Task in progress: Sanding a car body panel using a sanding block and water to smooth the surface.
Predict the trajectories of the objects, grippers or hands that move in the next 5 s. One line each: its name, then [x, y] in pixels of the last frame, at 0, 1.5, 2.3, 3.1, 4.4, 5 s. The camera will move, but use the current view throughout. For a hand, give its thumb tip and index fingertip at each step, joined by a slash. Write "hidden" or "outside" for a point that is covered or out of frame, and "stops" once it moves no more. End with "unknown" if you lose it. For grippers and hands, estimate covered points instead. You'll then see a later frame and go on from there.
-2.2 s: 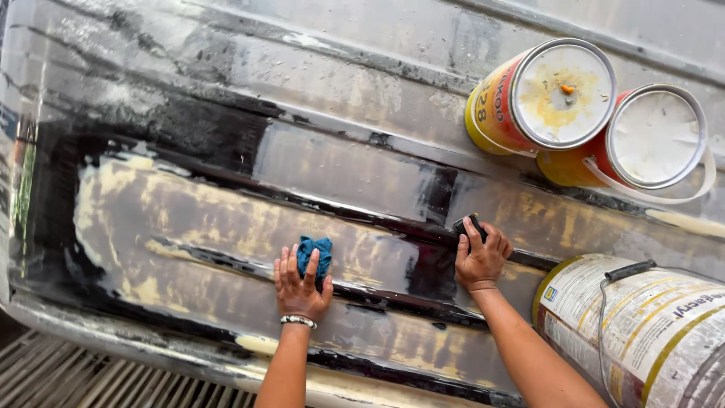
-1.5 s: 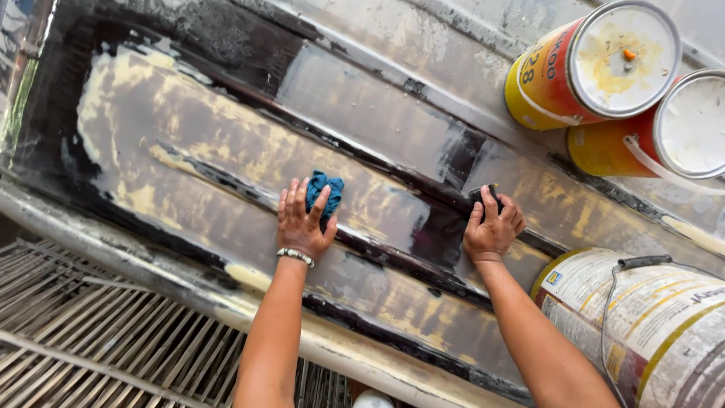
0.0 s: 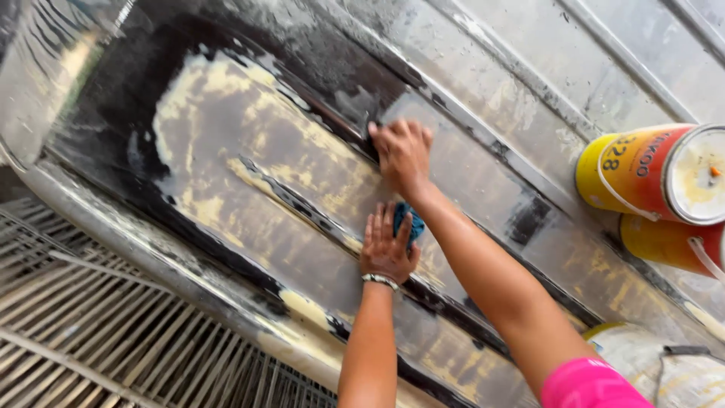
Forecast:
black sanding block: [373, 135] [398, 85] [400, 73] [359, 112] [379, 120] [393, 89]
blue cloth: [408, 223] [376, 160] [374, 154] [368, 155] stops
left hand: [412, 240]/[406, 208] [390, 173]/[368, 154] [388, 172]/[367, 151] [388, 167]/[364, 147] stops
right hand: [377, 143]/[373, 134] [389, 100]/[387, 100] [394, 91]/[398, 97] [357, 120]/[357, 117] [375, 132]/[380, 130] [397, 97]/[394, 99]

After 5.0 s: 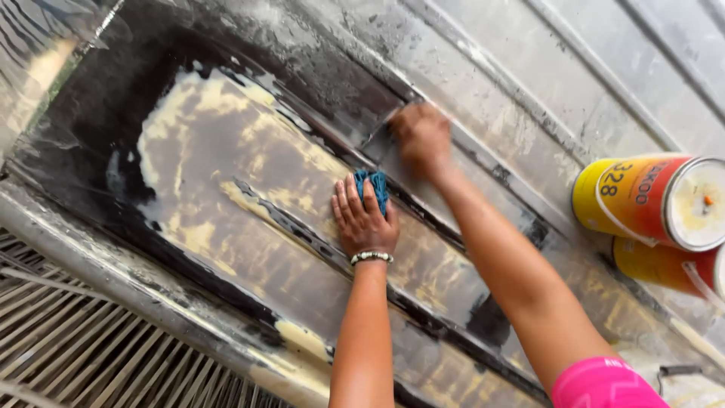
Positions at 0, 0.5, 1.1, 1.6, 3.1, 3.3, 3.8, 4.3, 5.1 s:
black sanding block: [397, 118] [444, 141] [463, 146] [463, 158] [459, 169] [456, 169] [454, 168] [464, 166] [456, 125]
right hand: [400, 125]/[398, 128] [442, 143]/[449, 105] [460, 149]/[476, 130] [456, 161]/[474, 147] [460, 169]/[472, 143] [454, 167]/[470, 142] [451, 169]/[463, 156] [453, 180]/[464, 164] [452, 134]/[451, 126]

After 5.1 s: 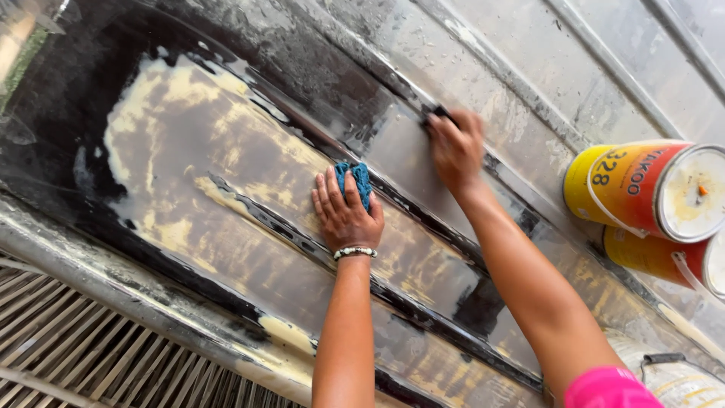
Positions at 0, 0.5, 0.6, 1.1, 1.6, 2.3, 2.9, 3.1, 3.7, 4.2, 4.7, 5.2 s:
black sanding block: [437, 118] [406, 96] [411, 100] [430, 110] [417, 93] [421, 102] [417, 116] [449, 144] [430, 124] [432, 130] [427, 120] [431, 129]
right hand: [434, 128]/[432, 120] [411, 111]/[405, 92] [414, 117]/[407, 93] [428, 128]/[425, 107] [422, 103]/[411, 85] [416, 113]/[406, 96] [412, 125]/[406, 121] [453, 152]/[443, 135] [434, 135]/[438, 110] [431, 138]/[438, 119] [426, 129]/[430, 105] [430, 138]/[441, 107]

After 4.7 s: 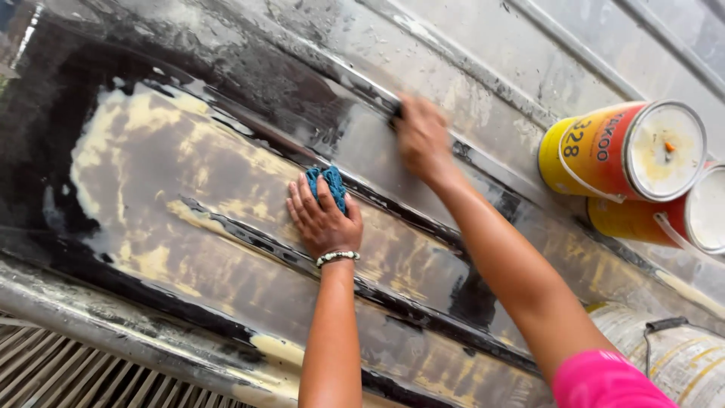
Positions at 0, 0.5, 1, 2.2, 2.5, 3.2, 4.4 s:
black sanding block: [400, 112] [405, 121] [440, 145] [406, 114] [439, 132] [432, 133] [436, 122]
blue cloth: [326, 186] [325, 188] [325, 183] [324, 184] [328, 184] [327, 188] [341, 179]
left hand: [345, 193]/[317, 174] [342, 194]/[314, 175] [341, 194]/[315, 173] [343, 192]/[317, 172] [343, 194]/[316, 174] [345, 195]/[317, 175] [355, 191]/[335, 167]
right hand: [400, 121]/[401, 97] [406, 130]/[413, 98] [440, 157]/[446, 140] [403, 121]/[407, 104] [435, 140]/[431, 126] [433, 144]/[430, 133] [443, 139]/[437, 125]

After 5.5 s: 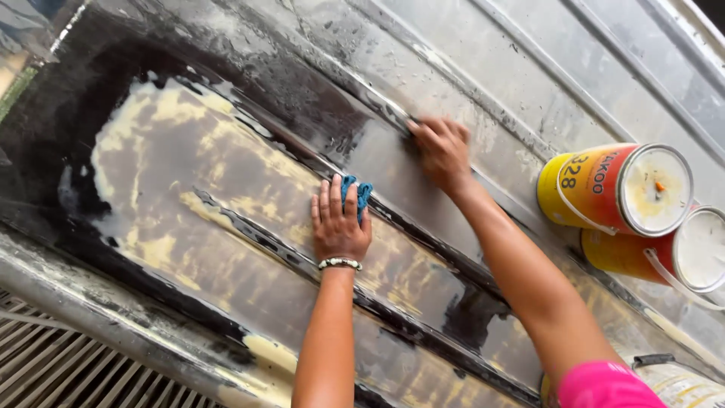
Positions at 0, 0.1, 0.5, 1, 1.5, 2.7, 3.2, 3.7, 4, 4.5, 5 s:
black sanding block: [415, 129] [442, 146] [429, 140] [425, 136] [390, 114] [395, 126] [393, 113] [443, 152] [425, 137] [475, 184] [457, 168]
right hand: [415, 137]/[409, 125] [447, 159]/[441, 149] [438, 150]/[428, 140] [424, 144]/[416, 132] [398, 129]/[388, 115] [391, 135]/[385, 117] [393, 131]/[387, 112] [442, 162]/[439, 144] [425, 148]/[422, 130] [469, 189]/[469, 175] [456, 175]/[455, 160]

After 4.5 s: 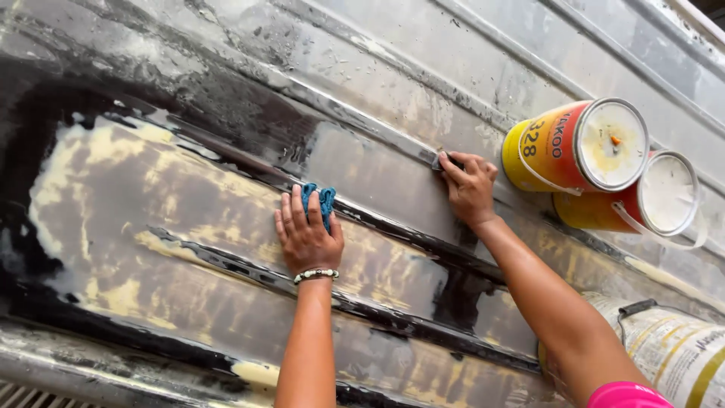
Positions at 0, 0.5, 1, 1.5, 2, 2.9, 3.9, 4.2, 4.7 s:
black sanding block: [443, 161] [422, 148] [403, 147] [426, 165] [413, 149] [396, 136] [367, 129] [404, 159] [372, 150]
right hand: [438, 168]/[435, 154] [422, 156]/[418, 141] [406, 160]/[405, 138] [432, 172]/[419, 157] [420, 161]/[410, 145] [407, 147]/[395, 132] [373, 132]/[361, 116] [407, 164]/[394, 150] [376, 155]/[371, 138]

